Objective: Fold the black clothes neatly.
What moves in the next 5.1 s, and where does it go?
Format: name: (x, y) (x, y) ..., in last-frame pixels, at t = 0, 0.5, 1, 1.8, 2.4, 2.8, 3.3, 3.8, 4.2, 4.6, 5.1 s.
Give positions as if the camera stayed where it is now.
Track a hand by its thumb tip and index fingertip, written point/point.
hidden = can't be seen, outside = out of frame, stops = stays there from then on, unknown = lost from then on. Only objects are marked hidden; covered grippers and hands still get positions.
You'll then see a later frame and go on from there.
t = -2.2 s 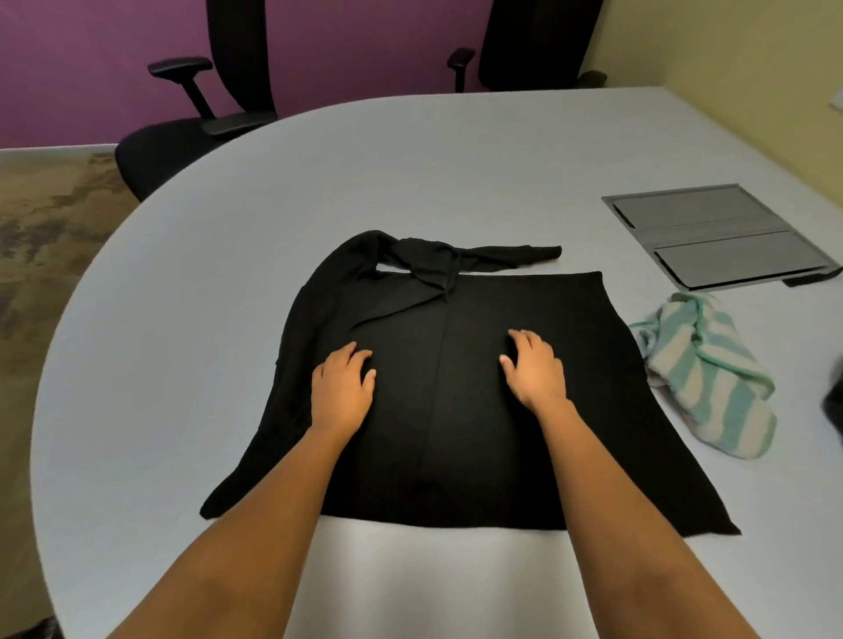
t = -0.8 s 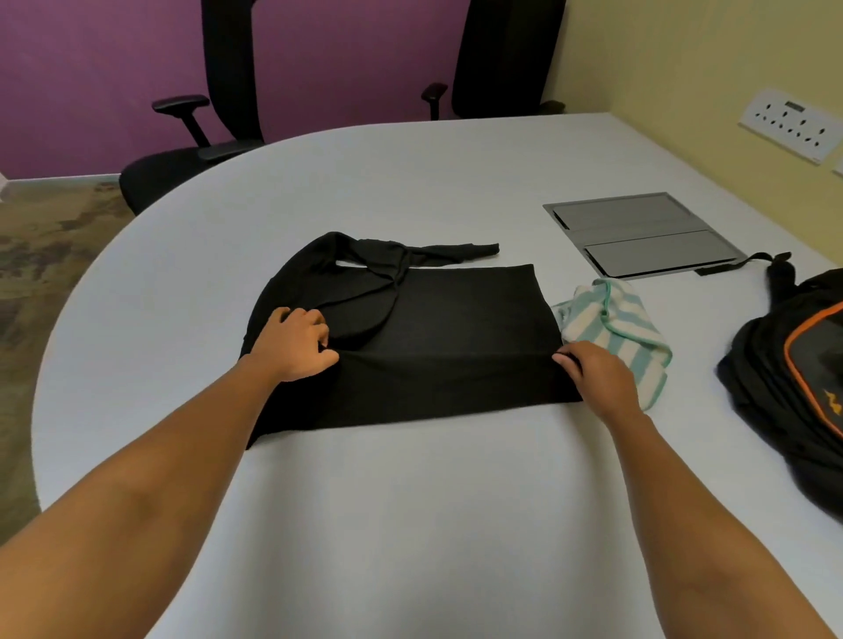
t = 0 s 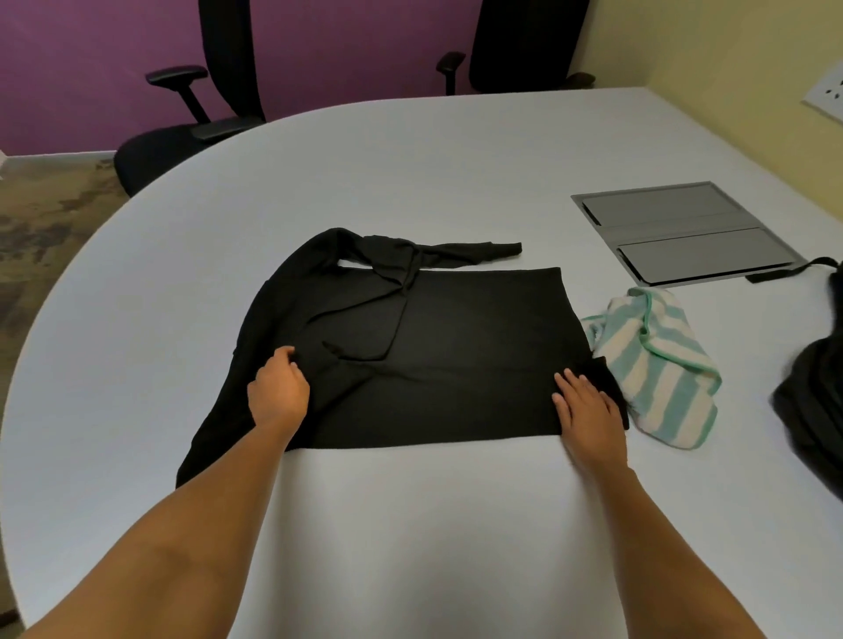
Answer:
black long-sleeved top: (415, 356) (409, 351) (411, 355) (380, 341) (404, 350) (414, 354) (414, 356) (398, 351) (395, 354) (408, 353) (412, 355)
left hand: (290, 361)/(287, 348) (303, 347)/(292, 329) (314, 317)/(305, 314) (300, 288)/(295, 284) (336, 360)/(340, 358) (352, 314)/(353, 303) (340, 293)/(337, 293) (383, 327)/(374, 308) (354, 382)/(362, 335) (386, 433)/(385, 397) (306, 397)/(302, 379)
right hand: (560, 393)/(562, 373) (436, 295)/(440, 282) (390, 273)/(399, 261) (397, 132)/(393, 142) (504, 333)/(506, 338) (514, 308)/(542, 293) (527, 297)/(550, 301) (525, 240)/(536, 250) (566, 212)/(575, 227) (591, 352)/(606, 349) (619, 380)/(619, 365)

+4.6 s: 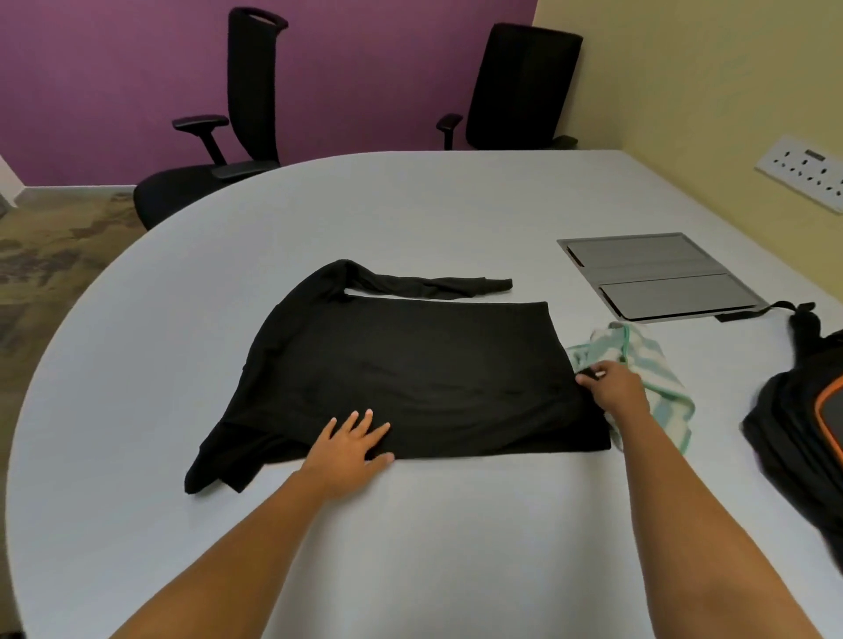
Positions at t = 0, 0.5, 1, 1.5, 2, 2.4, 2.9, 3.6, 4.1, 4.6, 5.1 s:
black long-sleeved top: (408, 373) (412, 375) (405, 378) (396, 381) (392, 378) (387, 374) (401, 372) (409, 373) stops
left hand: (386, 446)/(386, 414) (312, 410)/(308, 395) (252, 424)/(241, 411) (230, 376)/(234, 380) (236, 366)/(244, 358) (258, 409)/(246, 437) (299, 400)/(302, 376) (389, 377)/(395, 359) (383, 364)/(385, 364) (399, 395)/(394, 382) (366, 359)/(358, 334)
right hand: (576, 376)/(589, 374) (602, 403)/(601, 390) (434, 415)/(436, 395) (342, 446)/(346, 410) (255, 447)/(266, 414) (306, 400)/(317, 409) (376, 393)/(390, 368) (568, 401)/(580, 391) (599, 396)/(603, 398) (575, 392)/(588, 379) (539, 362)/(542, 346)

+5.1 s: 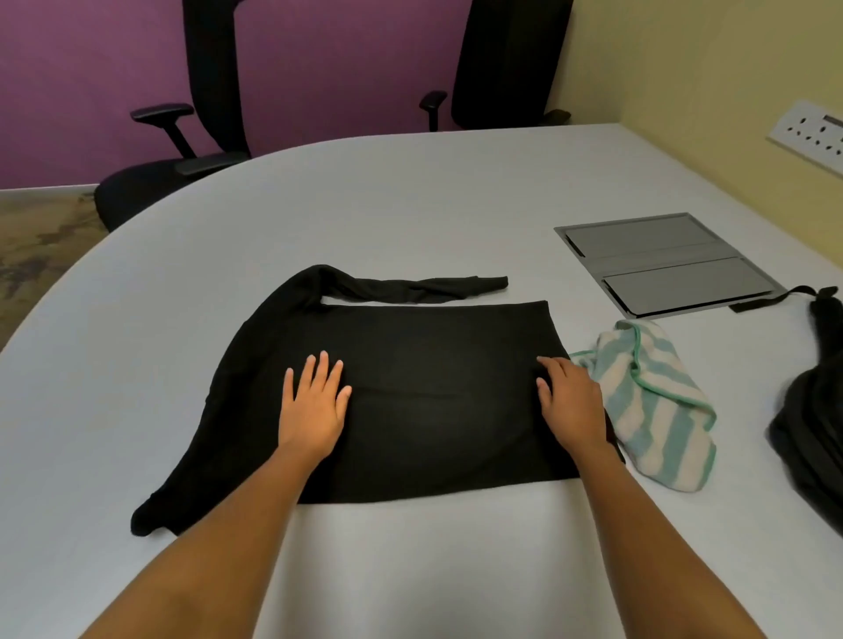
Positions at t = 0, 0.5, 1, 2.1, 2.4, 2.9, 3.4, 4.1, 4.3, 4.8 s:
black long-sleeved top: (398, 393) (403, 392) (406, 397) (393, 414) (390, 417) (403, 418) (397, 424) (372, 415) (368, 412) (401, 418)
left hand: (346, 383)/(336, 354) (324, 271)/(320, 264) (303, 281)/(289, 273) (227, 362)/(231, 351) (210, 389)/(228, 372) (252, 327)/(232, 349) (252, 342)/(229, 354) (213, 361)/(211, 368) (213, 344)/(215, 355) (259, 323)/(233, 329)
right hand: (541, 376)/(544, 356) (496, 310)/(502, 291) (497, 312)/(500, 301) (561, 407)/(543, 378) (552, 366)/(533, 360) (398, 312)/(420, 310) (386, 323)/(413, 322) (461, 305)/(456, 295) (336, 392)/(335, 394) (409, 344)/(419, 318)

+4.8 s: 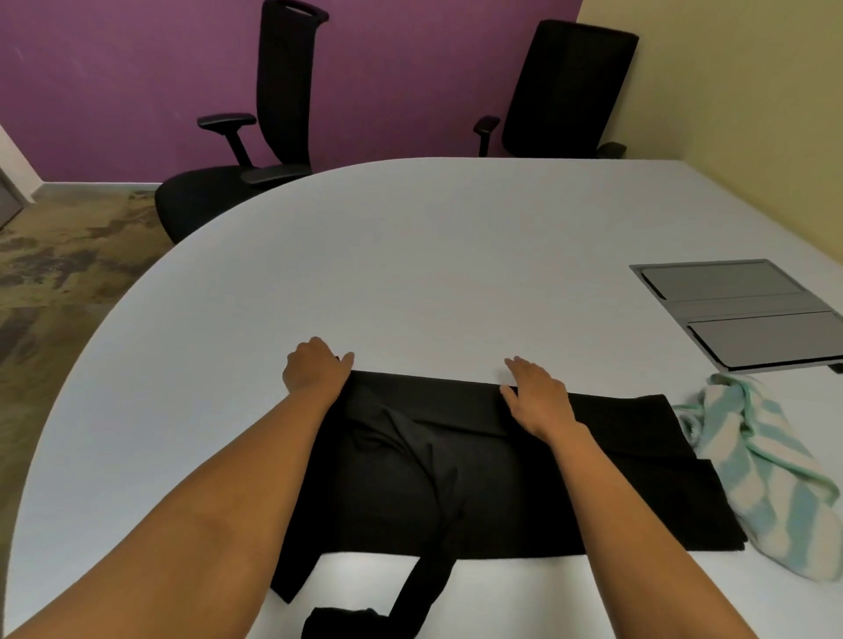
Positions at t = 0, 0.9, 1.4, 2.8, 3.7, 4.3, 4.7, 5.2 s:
black long-sleeved top: (494, 464) (493, 464) (491, 462) (479, 462) (490, 507) (498, 521) (510, 521) (518, 493)
left hand: (349, 348)/(319, 352) (308, 358)/(305, 373) (307, 344)/(301, 361) (277, 418)/(259, 403) (380, 505)/(366, 531) (389, 508)/(434, 470) (424, 476)/(432, 470) (461, 392)/(466, 387)
right hand: (503, 384)/(510, 356) (492, 397)/(510, 369) (492, 396)/(510, 369) (496, 427)/(507, 403) (421, 560)/(402, 551) (442, 545)/(418, 525) (536, 512)/(524, 503) (664, 440)/(647, 429)

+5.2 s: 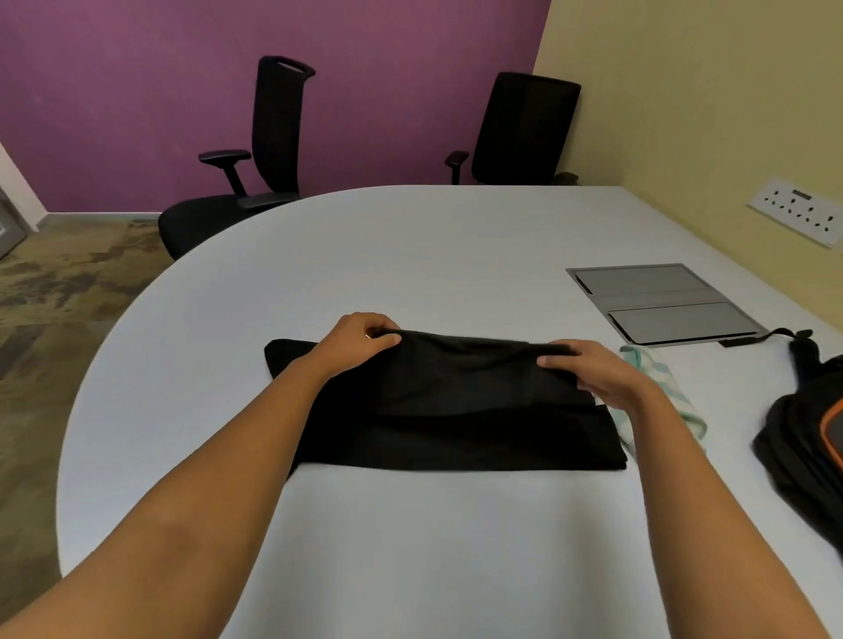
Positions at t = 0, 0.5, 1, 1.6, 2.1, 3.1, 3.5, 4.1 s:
left hand: (399, 333)/(404, 332) (423, 350)/(428, 342) (369, 389)/(381, 352) (386, 372)/(387, 369) (392, 339)/(387, 342) (369, 324)/(366, 329) (313, 339)/(305, 333) (309, 323)/(301, 330)
right hand: (540, 363)/(531, 358) (592, 378)/(596, 379) (454, 405)/(461, 378) (496, 398)/(493, 396) (529, 360)/(547, 376) (591, 371)/(592, 371) (507, 357)/(510, 345) (363, 405)/(361, 383)

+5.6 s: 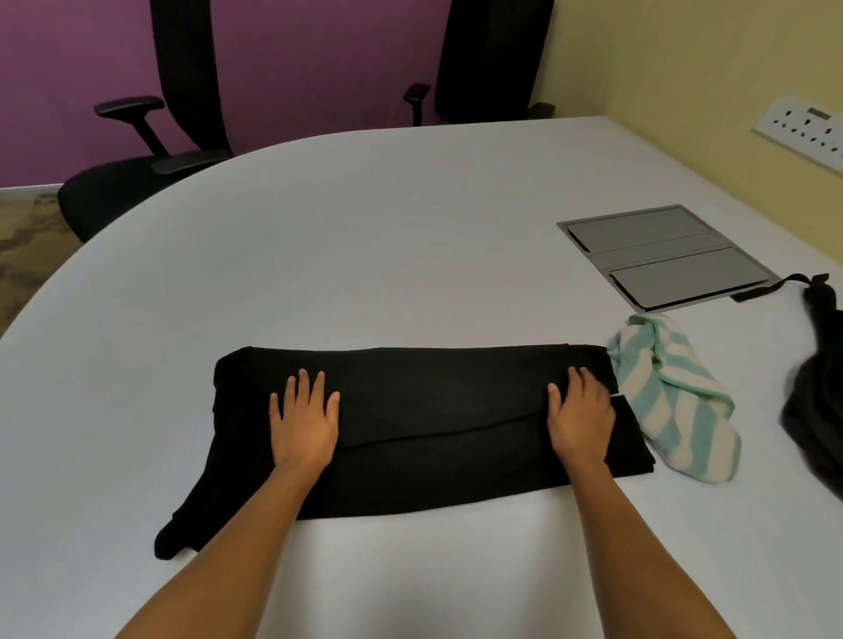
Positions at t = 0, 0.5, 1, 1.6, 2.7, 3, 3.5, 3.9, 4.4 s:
black long-sleeved top: (415, 428) (425, 428) (429, 427) (418, 426) (289, 443) (290, 433) (296, 439) (301, 436) (299, 431)
left hand: (333, 392)/(316, 368) (459, 409)/(438, 376) (467, 422)/(440, 380) (452, 414)/(438, 382) (246, 382)/(256, 378) (222, 379)/(222, 338) (271, 404)/(280, 385) (277, 426)/(286, 388) (278, 411)/(286, 388)
right hand: (555, 385)/(576, 369) (590, 379)/(631, 395) (582, 371)/(607, 388) (589, 345)/(599, 353) (307, 356)/(316, 348) (353, 393)/(369, 363) (341, 415)/(366, 373) (382, 401)/(425, 385) (370, 378)/(401, 368)

